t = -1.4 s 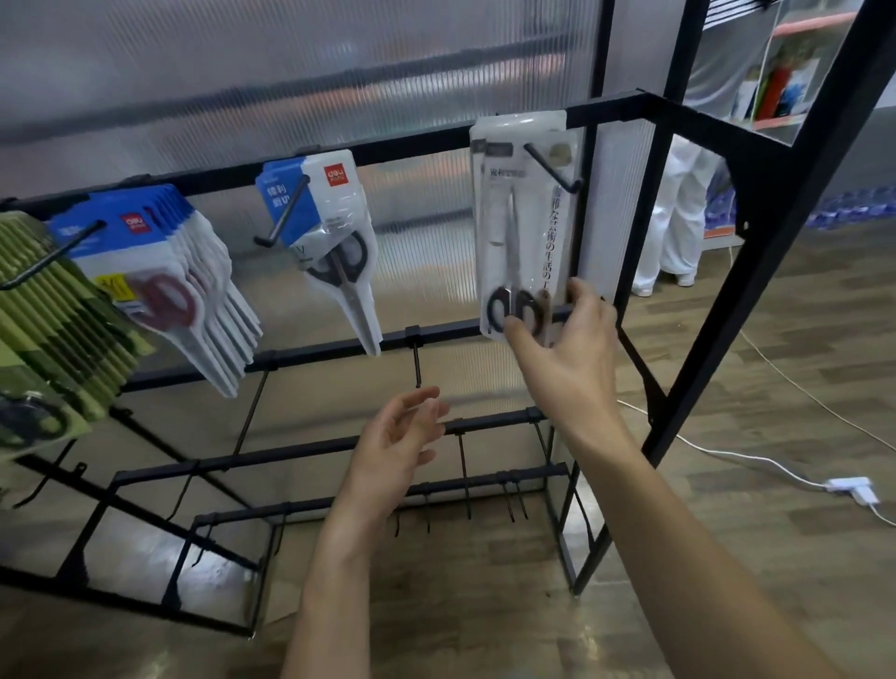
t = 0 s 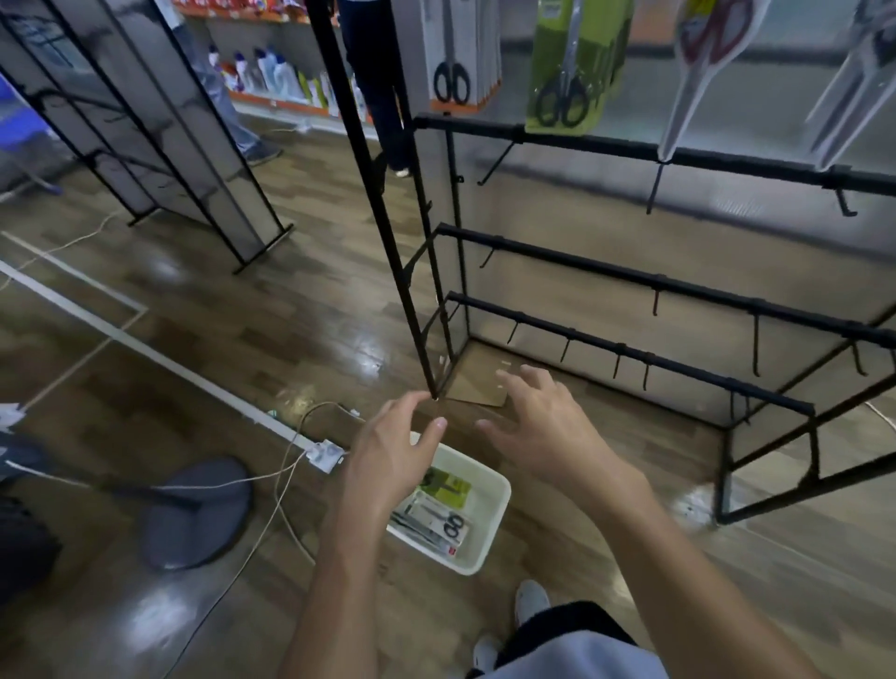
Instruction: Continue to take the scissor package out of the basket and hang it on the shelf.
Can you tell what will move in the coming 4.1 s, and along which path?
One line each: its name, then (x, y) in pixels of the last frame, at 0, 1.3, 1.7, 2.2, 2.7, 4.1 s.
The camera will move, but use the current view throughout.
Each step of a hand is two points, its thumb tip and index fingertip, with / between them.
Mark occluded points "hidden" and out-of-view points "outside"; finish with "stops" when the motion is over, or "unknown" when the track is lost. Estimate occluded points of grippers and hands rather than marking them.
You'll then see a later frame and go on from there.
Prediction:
white carded scissors pack: (437, 521) (437, 521) (437, 521) (434, 514) (434, 488) (409, 488)
blue-white Deli scissors pouch: (427, 540) (427, 540) (427, 540) (427, 540) (427, 540) (431, 498)
left hand: (438, 416)/(428, 389) (386, 485)/(387, 470) (410, 495)/(412, 485) (413, 490)/(414, 488) (423, 484)/(427, 494) (413, 481)/(415, 484)
right hand: (477, 419)/(500, 368) (415, 512)/(430, 487) (431, 527)/(442, 510) (437, 534)/(449, 509) (435, 505)/(429, 496) (435, 494)/(437, 486)

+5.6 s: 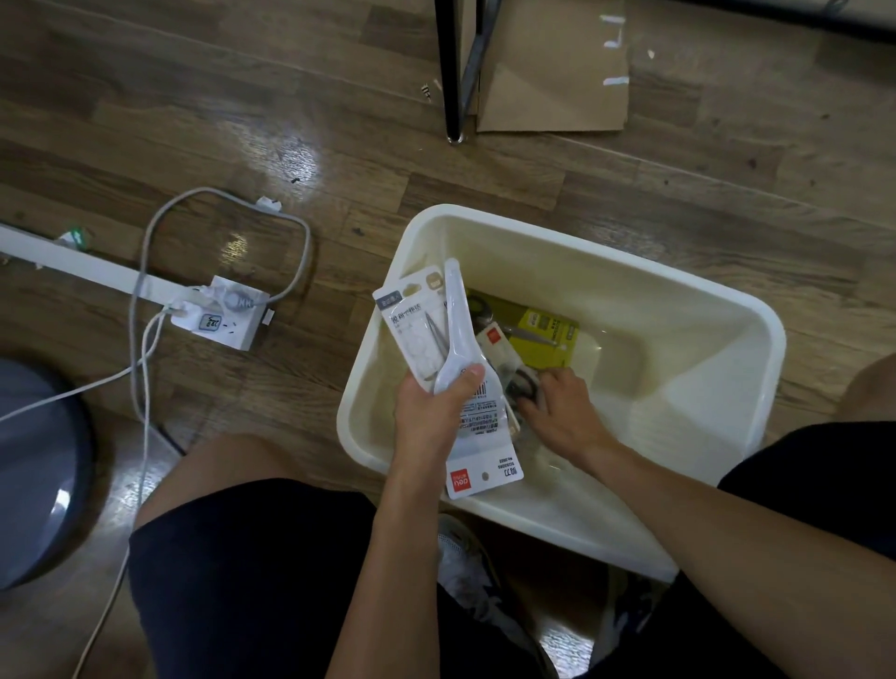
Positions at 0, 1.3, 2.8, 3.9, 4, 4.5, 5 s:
white carded scissors pack: (419, 333) (412, 324) (425, 333) (463, 296) (462, 299) (478, 257) hidden
green carded scissors pack: (535, 333) (535, 333) hidden (497, 317) (495, 317) (553, 252) hidden
blue-white Deli scissors pouch: (504, 364) (524, 382) (509, 356) (566, 361) (555, 357) (591, 351) hidden
blue-white Deli scissors pouch: hidden hidden hidden (517, 242) (512, 241) (560, 164) hidden
blue-white Deli scissors pouch: hidden hidden hidden (604, 466) (593, 471) (632, 501) hidden
blue-white Deli scissors pouch: (472, 406) (456, 398) (469, 404) (519, 463) (529, 474) hidden hidden
left hand: (478, 367)/(461, 352) (464, 362)/(445, 345) (478, 370)/(455, 353) (497, 311)/(530, 319) (525, 314)/(533, 320) (611, 301)/(575, 288) unknown
right hand: (521, 403)/(533, 400) (517, 408)/(519, 395) (503, 385)/(530, 352) (563, 378)/(564, 346) (553, 376)/(556, 339) (617, 341)/(624, 269) unknown

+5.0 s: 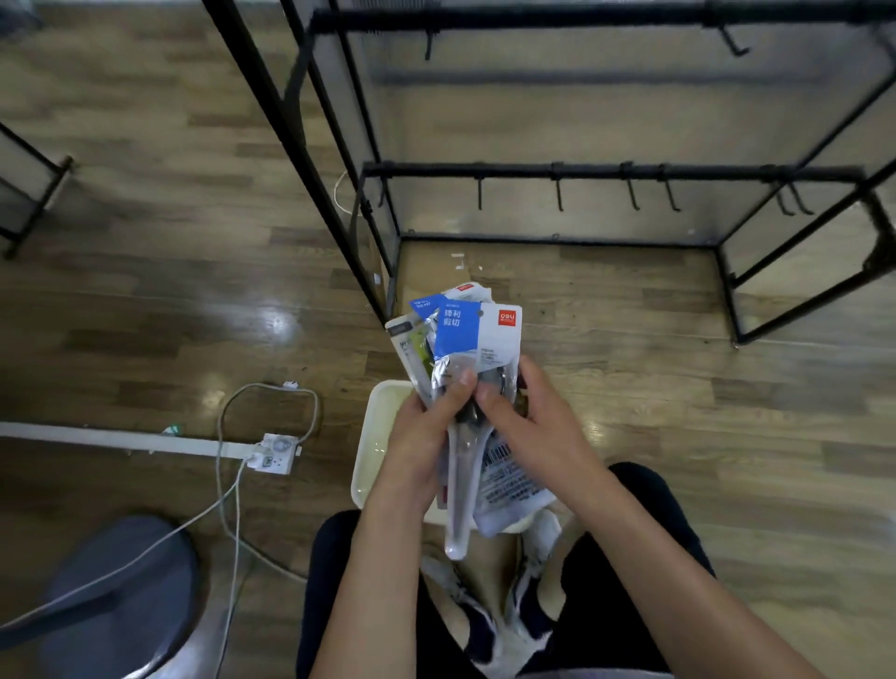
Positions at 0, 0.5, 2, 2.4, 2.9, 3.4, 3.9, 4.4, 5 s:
white carded scissors pack: (407, 350) (538, 39) hidden hidden hidden hidden hidden hidden hidden
green carded scissors pack: (423, 346) (587, 9) hidden outside outside outside outside outside outside
blue-white Deli scissors pouch: (445, 300) outside hidden outside outside outside outside outside outside
blue-white Deli scissors pouch: (507, 490) outside outside outside outside outside outside outside outside
left hand: (474, 379)/(478, 364) (785, 92)/(686, 157) unknown
right hand: (479, 384)/(482, 358) outside unknown

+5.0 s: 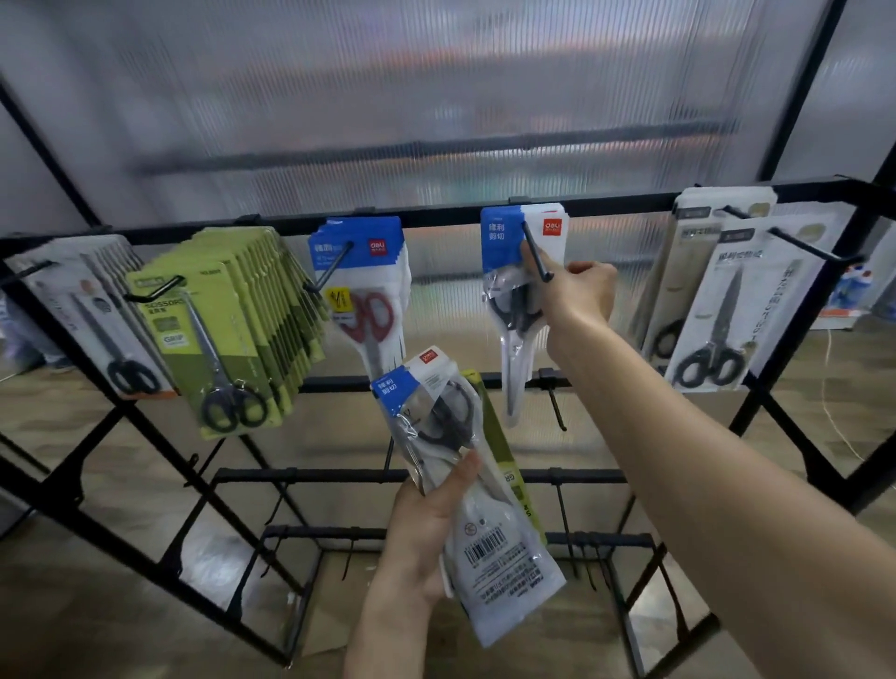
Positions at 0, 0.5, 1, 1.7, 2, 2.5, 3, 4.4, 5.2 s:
white carded scissors pack: hidden hidden (434, 431) (430, 437) (423, 421) (403, 403) (400, 401) (400, 451) (388, 458)
green carded scissors pack: (504, 451) (505, 458) (510, 471) (517, 489) (508, 472) (487, 452) (485, 448) (475, 471) (452, 470)
blue-white Deli scissors pouch: (437, 417) (440, 420) (494, 440) (556, 477) (556, 417) (540, 370) (533, 321) (528, 296) (528, 296)
blue-white Deli scissors pouch: (493, 553) (496, 554) (525, 589) (518, 604) (510, 586) (491, 556) (490, 550) (525, 577) (514, 524)
left hand: (485, 463)/(477, 460) (495, 460)/(478, 455) (515, 488)/(516, 481) (519, 510)/(513, 499) (515, 498)/(501, 484) (489, 474)/(476, 465) (488, 468)/(479, 461) (489, 479)/(506, 493) (469, 491)/(473, 499)
right hand: (532, 241)/(567, 262) (505, 345)/(527, 344) (495, 434)/(521, 415) (549, 426)/(543, 422) (568, 353)/(554, 368) (561, 297)/(551, 304) (544, 246)/(569, 268) (506, 583)/(522, 549) (596, 465)/(530, 479)

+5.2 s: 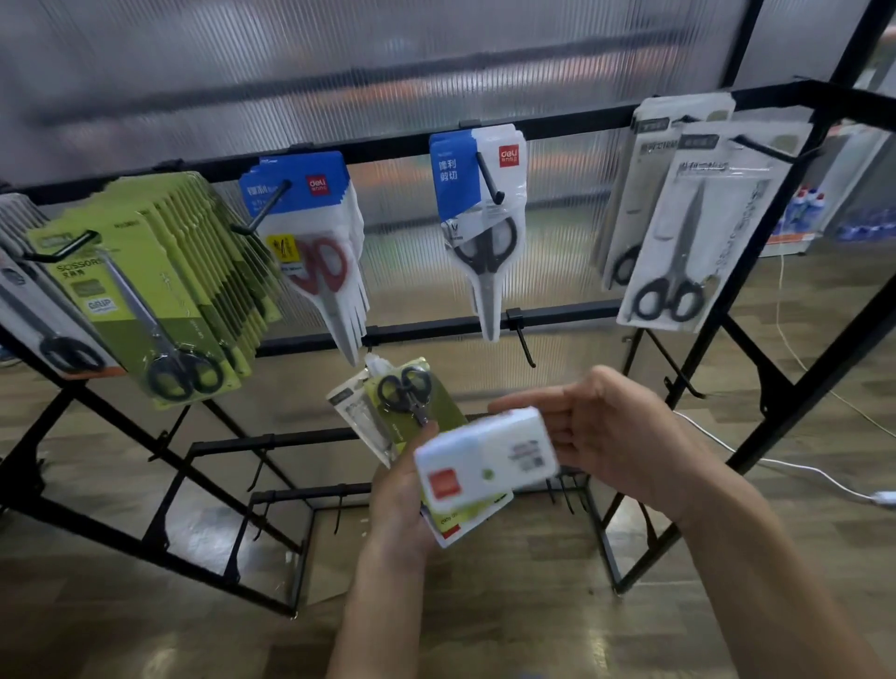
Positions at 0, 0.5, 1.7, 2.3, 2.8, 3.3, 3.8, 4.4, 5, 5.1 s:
white carded scissors pack: (358, 410) (393, 395) (392, 381) (386, 369) (374, 382) (353, 404) (326, 430) (124, 505) outside (6, 493)
green carded scissors pack: (424, 416) (477, 483) (471, 431) (462, 418) (454, 426) (435, 433) (429, 414) (244, 411) (99, 367) (108, 357)
blue-white Deli scissors pouch: (484, 456) (486, 417) (513, 292) (476, 230) (486, 238) stops
blue-white Deli scissors pouch: hidden hidden (491, 527) (485, 512) (479, 522) (460, 530) (420, 496) (258, 533) (116, 539) (123, 537)
left hand: (443, 434)/(448, 441) (482, 424)/(475, 419) (480, 419)/(468, 413) (470, 407)/(463, 401) (463, 412)/(458, 406) (447, 417)/(450, 419) (410, 448)/(409, 431) (234, 499)/(235, 490) (99, 510)/(116, 494) (107, 505)/(118, 490)
right hand: (560, 391)/(497, 412) (477, 388)/(484, 392) (522, 213)/(517, 226) (493, 157)/(528, 175) (477, 342)/(503, 342) (460, 450)/(462, 415) (453, 456)/(453, 384) (291, 403)/(287, 378) (23, 287)/(36, 286) (33, 275)/(55, 279)

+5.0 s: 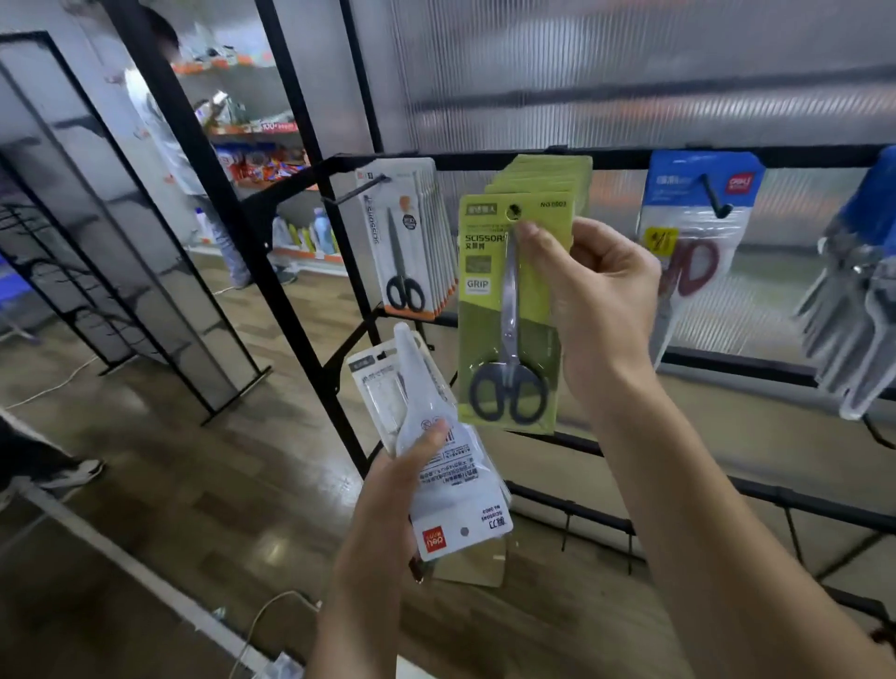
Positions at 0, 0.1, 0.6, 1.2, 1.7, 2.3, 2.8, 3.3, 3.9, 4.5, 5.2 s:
white carded scissors pack: (379, 392) (385, 389) (403, 377) (413, 380) (443, 399) (471, 429) (476, 472) (534, 496) (691, 491) (783, 444) (775, 416)
green carded scissors pack: (512, 311) (507, 303) (529, 269) stops
blue-white Deli scissors pouch: (448, 459) (450, 459) (461, 449) (481, 454) (507, 475) (484, 515) (597, 435) (676, 472) outside outside outside
left hand: (455, 430)/(442, 420) (455, 428)/(444, 417) (467, 425)/(463, 415) (499, 433)/(487, 412) (461, 421)/(507, 428) (501, 435)/(509, 443) (491, 468)/(491, 456) (543, 500)/(553, 481) (712, 496)/(711, 489) (816, 444)/(808, 443) (827, 416)/(783, 409)
right hand: (523, 229)/(525, 230) (517, 221)/(520, 228) (541, 193)/(591, 204) (504, 357)/(529, 351) (510, 463)/(534, 409) (548, 530)/(514, 473) (606, 420)/(609, 417) (682, 435)/(675, 423) outside outside outside

